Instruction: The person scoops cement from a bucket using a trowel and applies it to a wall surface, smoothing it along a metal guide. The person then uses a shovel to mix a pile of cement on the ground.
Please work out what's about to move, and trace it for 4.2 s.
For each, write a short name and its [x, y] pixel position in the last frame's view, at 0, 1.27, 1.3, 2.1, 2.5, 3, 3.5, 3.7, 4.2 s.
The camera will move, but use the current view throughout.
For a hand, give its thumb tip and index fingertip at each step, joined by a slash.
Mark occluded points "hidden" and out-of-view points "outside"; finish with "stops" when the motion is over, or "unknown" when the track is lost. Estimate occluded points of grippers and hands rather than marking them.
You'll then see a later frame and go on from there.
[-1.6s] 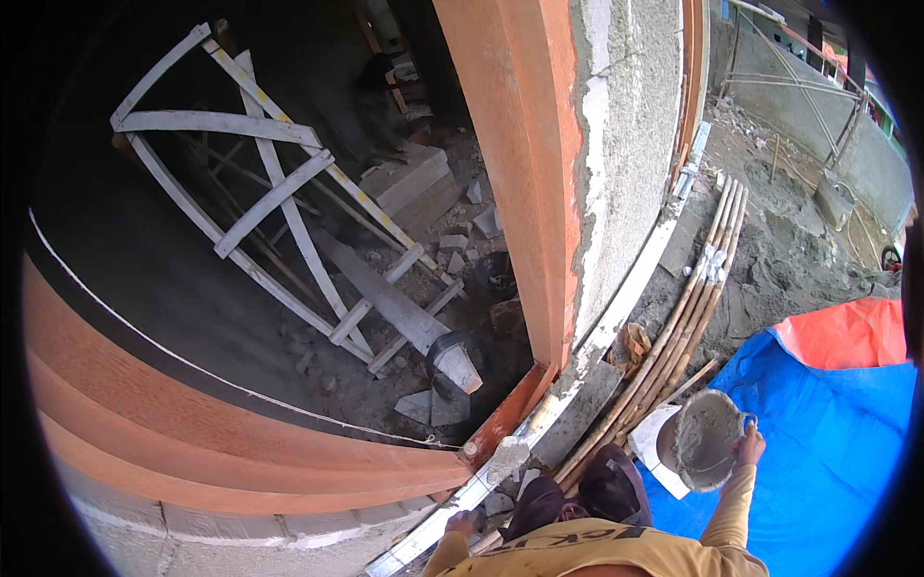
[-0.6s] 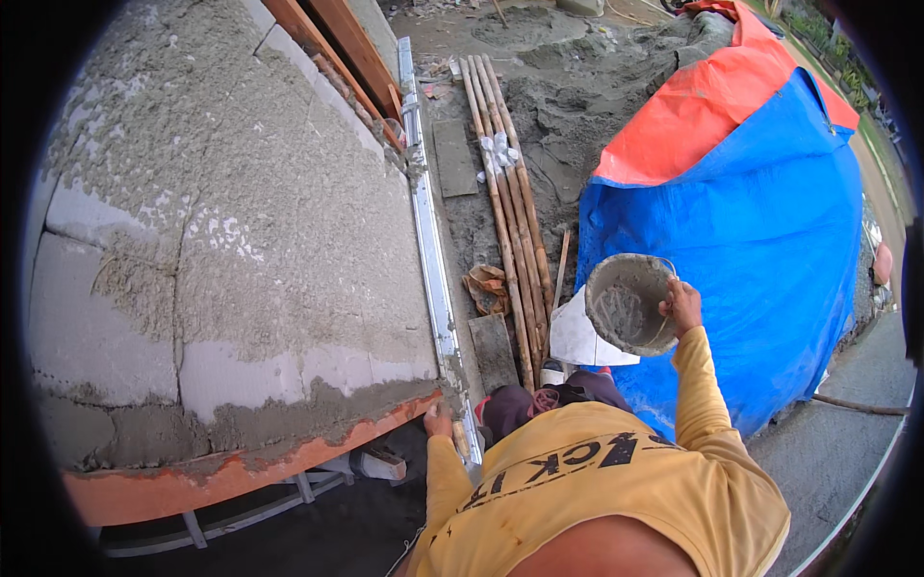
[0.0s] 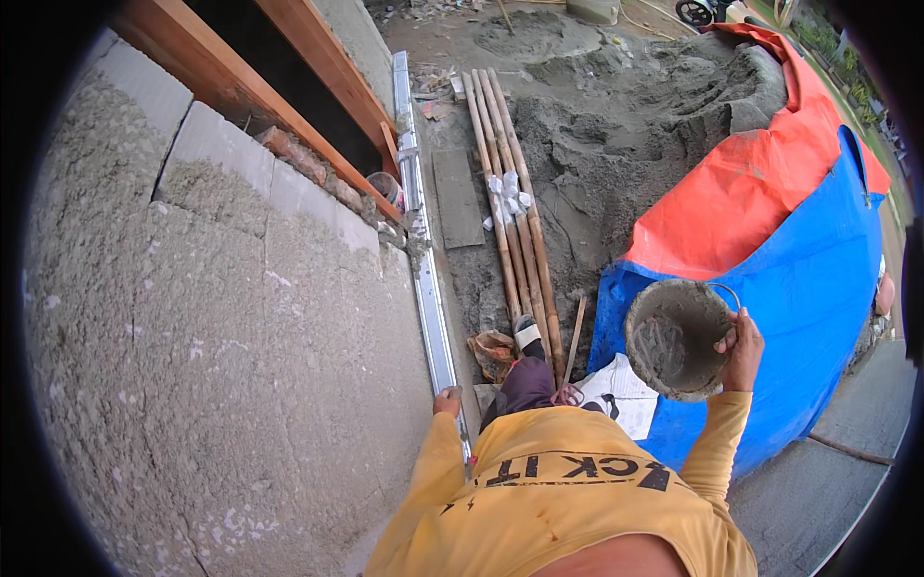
cement-coated bucket: [680, 339] [583, 83] [581, 79] [537, 34] [522, 24] [511, 21] [511, 44] stops
left hand: [458, 385]/[454, 387] [420, 182]/[419, 191] [422, 174]/[421, 185] [414, 44]/[413, 51] [403, 37]/[403, 42] [380, 36]/[379, 40] [421, 7]/[418, 9] [444, 1]/[442, 3] outside
right hand: [748, 311]/[732, 317] [598, 44]/[596, 53] [595, 40]/[593, 49] [543, 4]/[543, 11] outside/[527, 7] [511, 2]/[513, 8] [502, 33]/[506, 38] [502, 43]/[506, 47] [502, 34]/[505, 40]

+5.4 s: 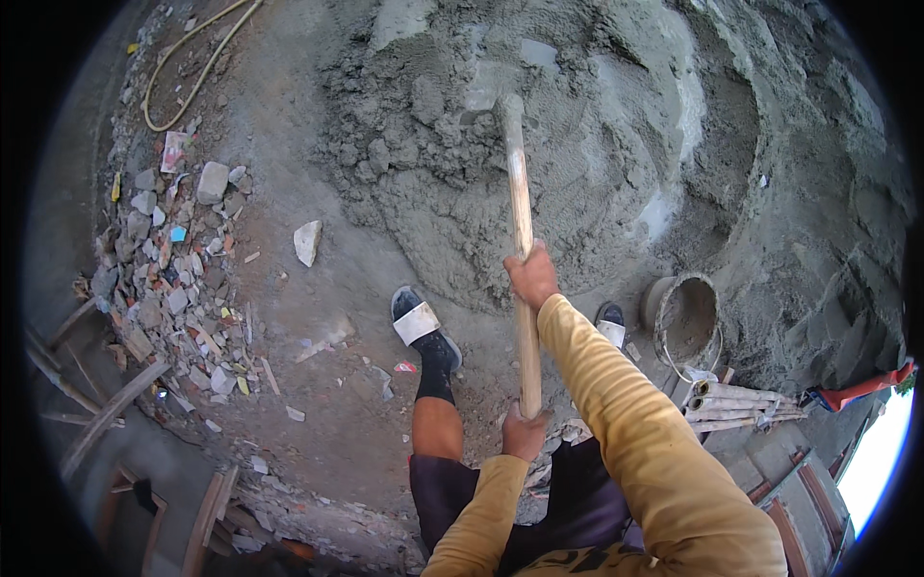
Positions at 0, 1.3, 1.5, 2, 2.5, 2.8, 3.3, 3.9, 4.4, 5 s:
wooden-handled hoe: [523, 238] [647, 235] [605, 233] [536, 321] [581, 183] [554, 277] [563, 272] [522, 309] [550, 284] [655, 362]
left hand: [549, 414]/[532, 412] [576, 380]/[555, 362] [541, 359]/[519, 342] [467, 493]/[449, 481] [569, 310]/[549, 308] [531, 450]/[512, 443] [489, 417]/[470, 405] [503, 481]/[480, 473] [582, 433]/[569, 435] [729, 522]/[699, 482]
right hand: [512, 260]/[529, 251] [631, 234]/[633, 240] [594, 222]/[593, 231] [508, 352]/[516, 349] [570, 150]/[577, 159] [537, 311]/[548, 305] [543, 274]/[551, 280] [511, 315]/[519, 312] [539, 262]/[542, 267] [666, 331]/[656, 336]

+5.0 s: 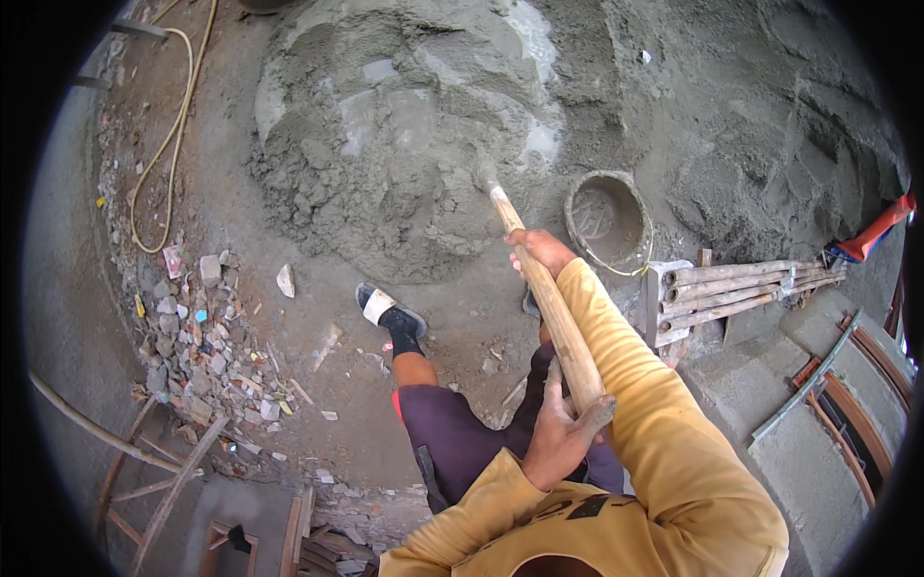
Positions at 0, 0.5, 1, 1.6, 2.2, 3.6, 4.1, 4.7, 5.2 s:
wooden-handled hoe: [533, 267] [627, 275] [610, 270] [404, 183] [487, 260] [490, 234] [549, 307] [628, 289] [600, 269]
left hand: [607, 403]/[569, 363] [561, 420]/[540, 384] [523, 401]/[510, 383] [446, 285]/[437, 288] [541, 361]/[507, 335] [524, 325]/[511, 328] [600, 388]/[559, 365] [528, 413]/[512, 371] [501, 412]/[488, 379]
right hand: [510, 237]/[513, 244] [612, 273]/[614, 275] [591, 282]/[594, 282] [395, 167]/[406, 169] [468, 235]/[474, 243] [478, 210]/[487, 215] [530, 280]/[529, 284] [607, 288]/[615, 288] [586, 280]/[586, 277]

